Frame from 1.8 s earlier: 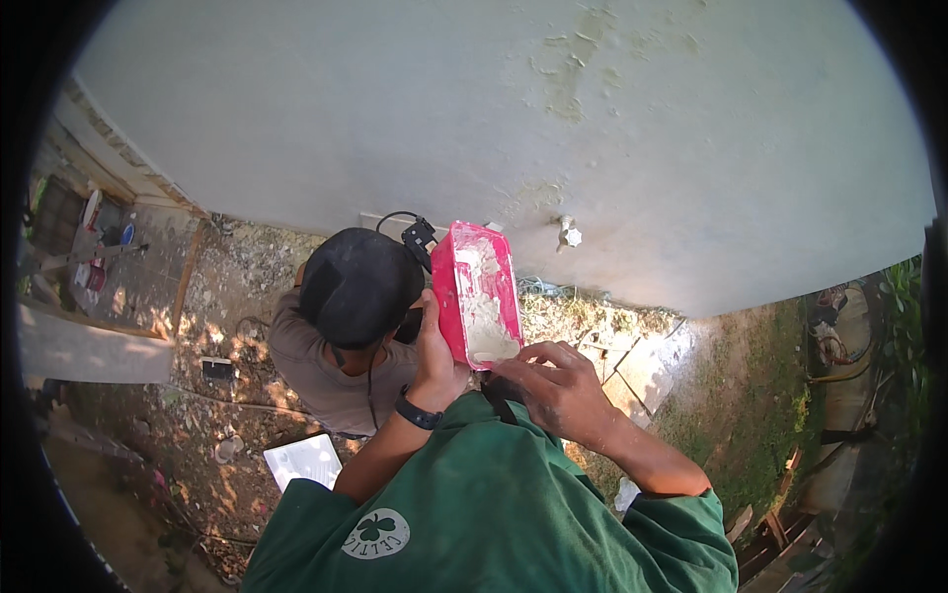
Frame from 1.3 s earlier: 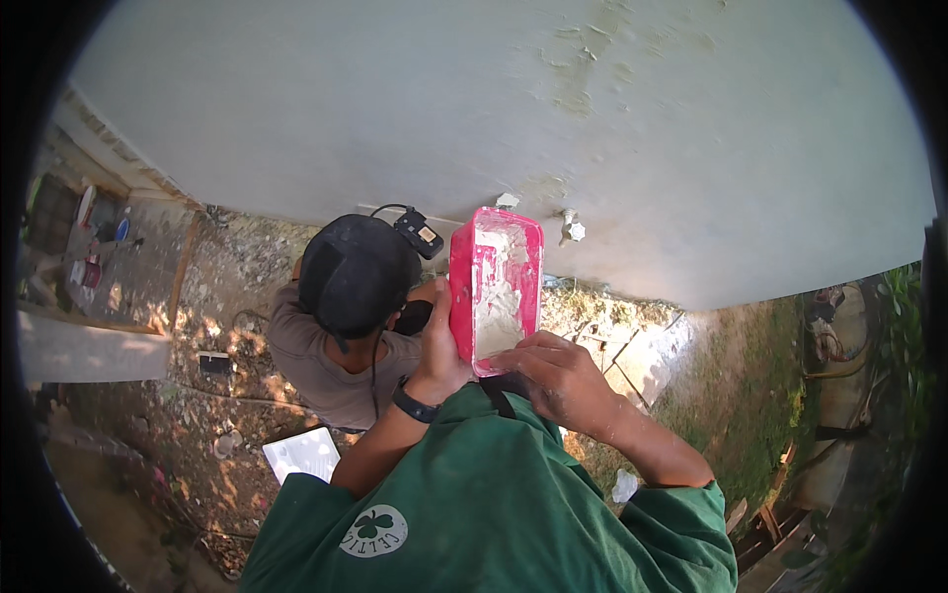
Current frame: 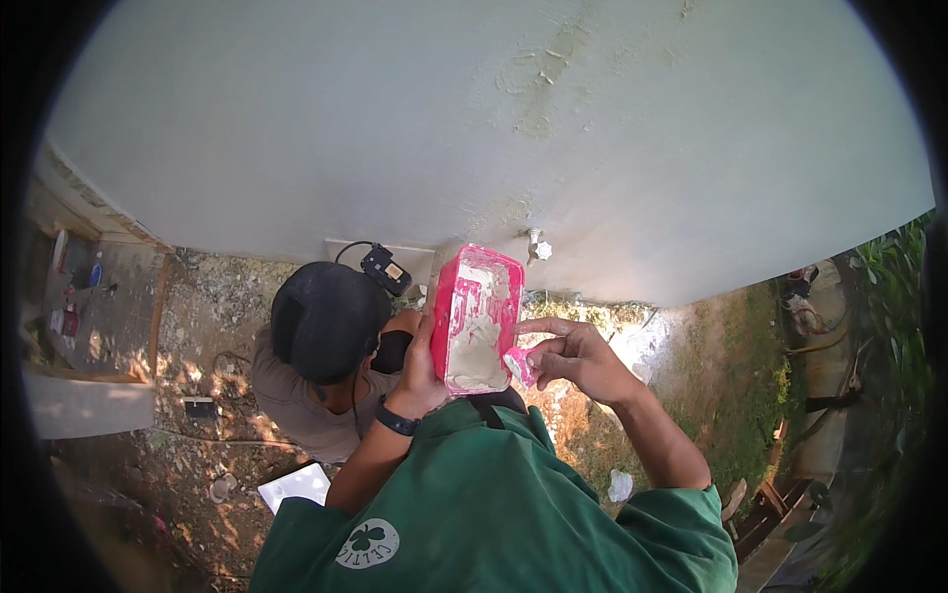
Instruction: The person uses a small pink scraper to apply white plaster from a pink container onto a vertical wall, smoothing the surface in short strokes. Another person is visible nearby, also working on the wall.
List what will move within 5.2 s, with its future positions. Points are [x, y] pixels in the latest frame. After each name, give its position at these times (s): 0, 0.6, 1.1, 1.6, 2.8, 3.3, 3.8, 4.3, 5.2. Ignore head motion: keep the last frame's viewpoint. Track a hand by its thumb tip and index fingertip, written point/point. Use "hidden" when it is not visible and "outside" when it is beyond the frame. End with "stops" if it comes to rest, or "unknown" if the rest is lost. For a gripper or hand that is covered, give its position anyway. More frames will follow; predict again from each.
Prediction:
pink rectangular plaster container: [478, 320] [458, 325] [448, 348] [444, 361] [449, 374] [448, 375] [449, 378] [450, 376] [457, 374]
small pink scraper: [520, 365] [572, 233] [589, 145] [562, 139] [575, 129] [564, 133] [525, 131] [546, 135] [574, 127]
left hand: [424, 304]/[469, 294] [406, 313]/[447, 302] [401, 329]/[439, 332] [399, 340]/[437, 348] [406, 353]/[442, 361] stops
right hand: [531, 362]/[515, 338] [578, 233]/[570, 224] [587, 155]/[593, 145] [556, 153]/[560, 139] [569, 148]/[565, 129] [567, 152]/[556, 129] [540, 143]/[528, 128] [551, 153]/[537, 132] [579, 144]/[568, 137]

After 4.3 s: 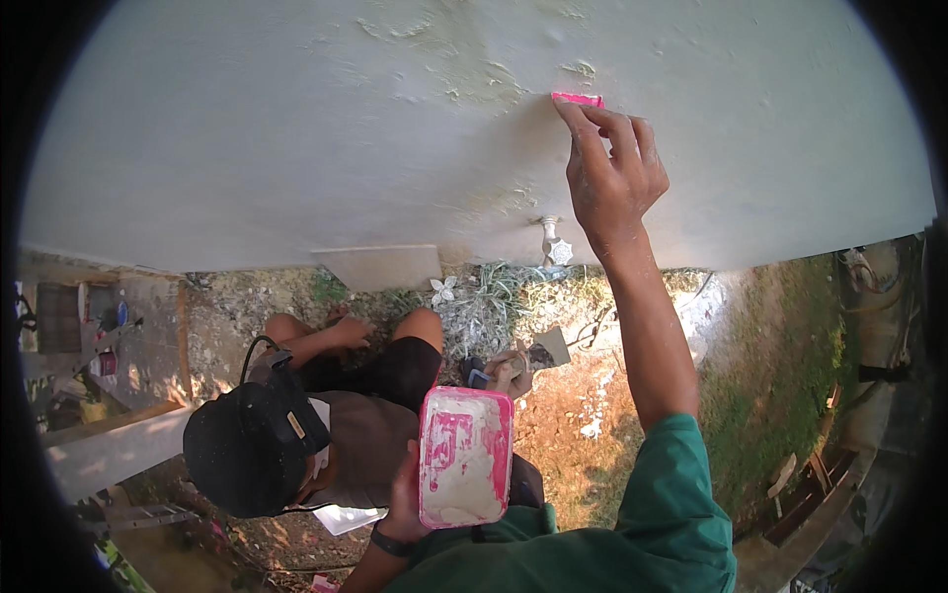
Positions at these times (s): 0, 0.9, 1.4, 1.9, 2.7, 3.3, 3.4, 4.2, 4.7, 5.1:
pink rectangular plaster container: [465, 457] [474, 454] [479, 452] stops
small pink scraper: [578, 99] [629, 84] [629, 112] [612, 89] [630, 100] [606, 86] [619, 83] [592, 86] [594, 114] [618, 62]
right hand: [590, 129]/[561, 97] [641, 115]/[621, 105] [624, 116]/[640, 112] [611, 91]/[627, 92] [632, 107]/[649, 104] [609, 96]/[621, 103] [623, 94]/[636, 101] [592, 104]/[613, 105] [608, 122]/[628, 120] [635, 80]/[645, 87]

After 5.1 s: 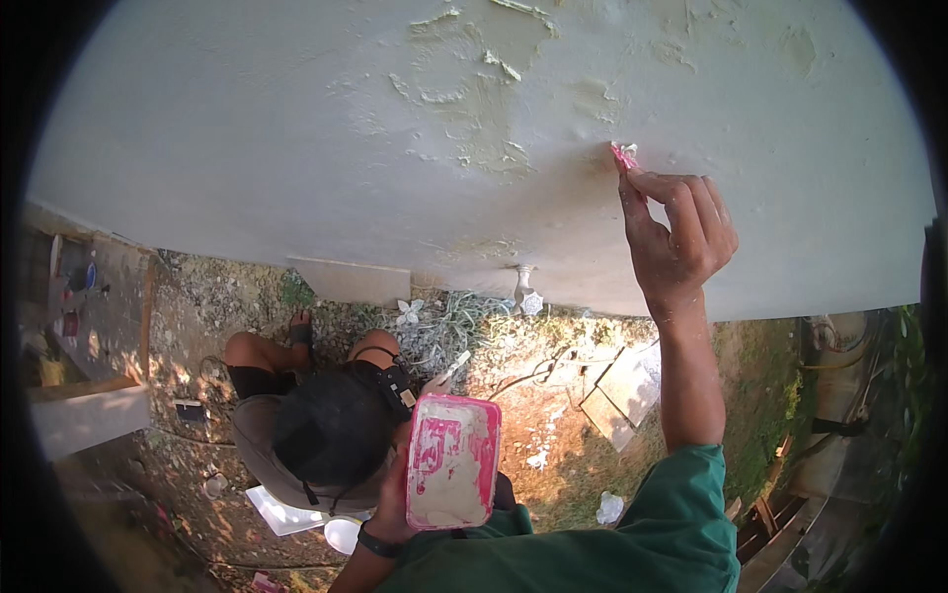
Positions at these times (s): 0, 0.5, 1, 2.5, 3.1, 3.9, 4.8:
pink rectangular plaster container: [453, 461] [450, 455] [437, 451] [459, 445] [452, 444] [509, 416] [342, 415]
small pink scraper: [624, 157] [572, 200] [599, 180] [581, 368] [494, 468] [642, 458] [696, 149]
left hand: [399, 442]/[450, 436] [390, 439]/[450, 427] [393, 459]/[434, 441] [385, 433]/[453, 413] [378, 445]/[433, 410] [452, 452]/[482, 396] [278, 441]/[318, 388]
right hand: [633, 173]/[640, 183] [573, 207]/[589, 217] [599, 177]/[605, 189] [579, 375]/[593, 371] [498, 471]/[515, 465] [651, 465]/[648, 472] [691, 154]/[710, 168]

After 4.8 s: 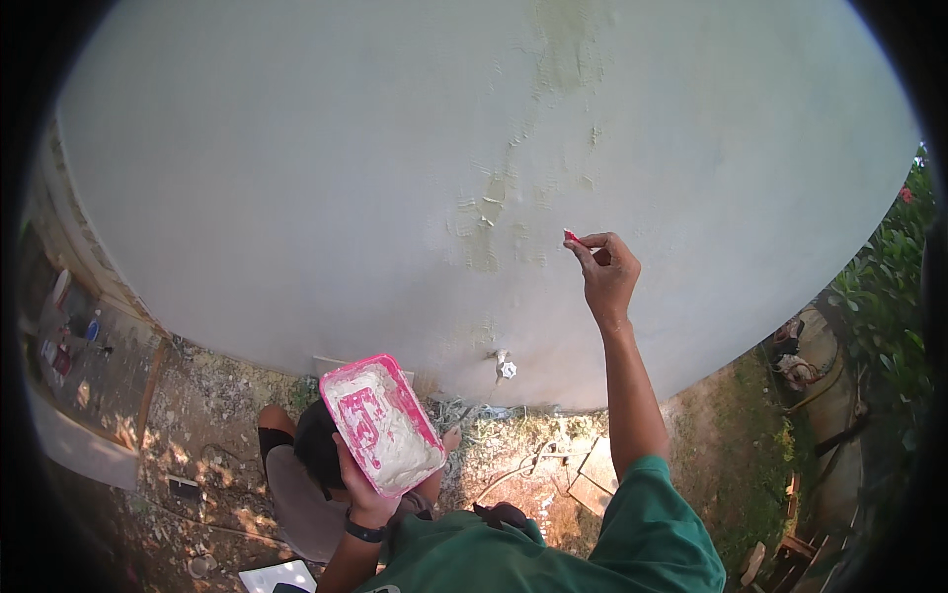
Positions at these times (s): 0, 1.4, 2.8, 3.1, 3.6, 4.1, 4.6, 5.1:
pink rectangular plaster container: [382, 424] [357, 409] hidden [442, 442] [445, 441] [407, 444] [371, 432] [369, 431]
small pink scraper: [572, 239] [573, 255] [644, 401] [671, 408] [671, 423] [662, 426] [613, 390] [583, 380]
left hand: [331, 439]/[365, 408] [325, 437]/[344, 400] unknown
right hand: [570, 242]/[581, 246] [571, 260]/[583, 260] [641, 401]/[645, 404] [669, 412]/[673, 415] [669, 425]/[674, 428] [662, 427]/[665, 431] [615, 393]/[618, 396] [584, 384]/[590, 384]

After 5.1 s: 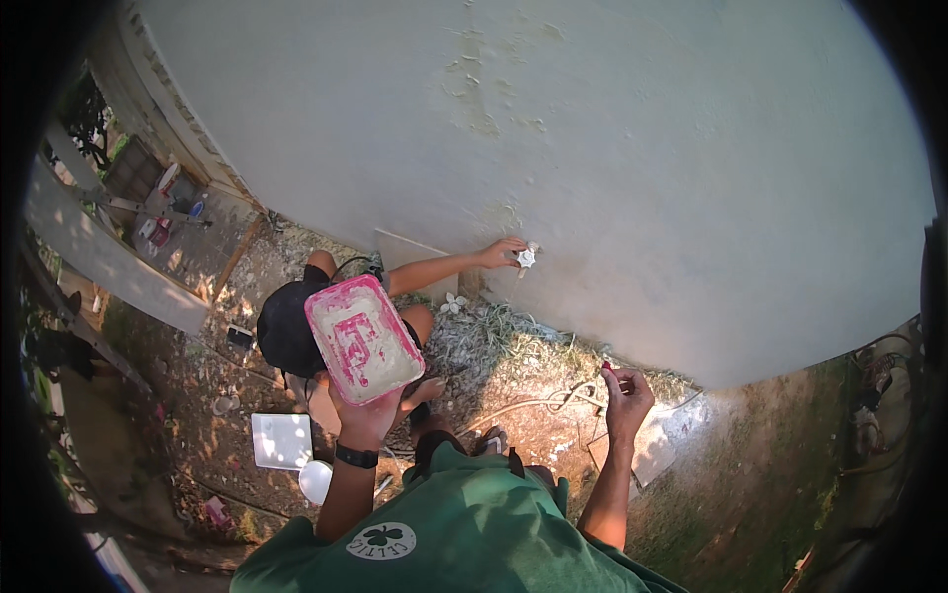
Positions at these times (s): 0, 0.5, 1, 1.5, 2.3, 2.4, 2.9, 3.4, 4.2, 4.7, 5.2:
pink rectangular plaster container: [364, 339] [364, 338] [367, 338] [367, 319] [368, 289] [381, 282] [381, 287] [358, 273] [347, 280] [343, 258] [343, 256]
small pink scraper: [607, 366] [591, 378] [572, 376] [558, 372] [493, 265] [480, 243] [469, 242] [495, 292] [476, 221] [564, 186] [540, 213]
right hand: [607, 371]/[614, 374] [590, 383]/[598, 385] [572, 380]/[577, 383] [557, 376]/[563, 379] [492, 271]/[500, 272] [480, 249]/[489, 249] [467, 247]/[476, 249] [493, 293]/[498, 297] [475, 229]/[483, 228] [563, 191]/[570, 194] [535, 224]/[531, 216]

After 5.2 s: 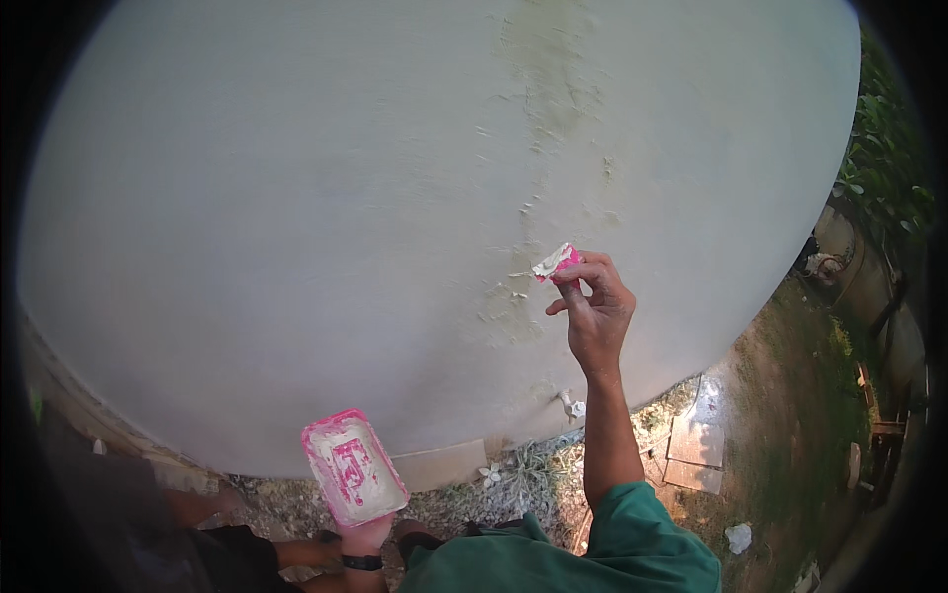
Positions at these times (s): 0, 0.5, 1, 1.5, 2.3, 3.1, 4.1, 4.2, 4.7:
pink rectangular plaster container: [354, 468] [363, 465] [371, 466] stops
small pink scraper: [557, 264] [567, 276] [584, 318] [578, 343] [658, 59] [613, 52] [558, 146] [614, 112] [608, 63]
left hand: [327, 483]/[351, 460] [333, 474]/[364, 456] [347, 469]/[373, 459] [350, 469]/[377, 466] [337, 461]/[370, 455] [358, 479]/[382, 465] [359, 486]/[380, 470] [355, 486]/[379, 473] [347, 466]/[373, 461]
right hand: [557, 280]/[553, 271] [575, 281]/[580, 261] [592, 325]/[587, 316] [576, 345]/[575, 339] [660, 74]/[661, 77] [618, 59]/[630, 66] [583, 157]/[582, 137] [628, 114]/[624, 106] [621, 83]/[618, 67]

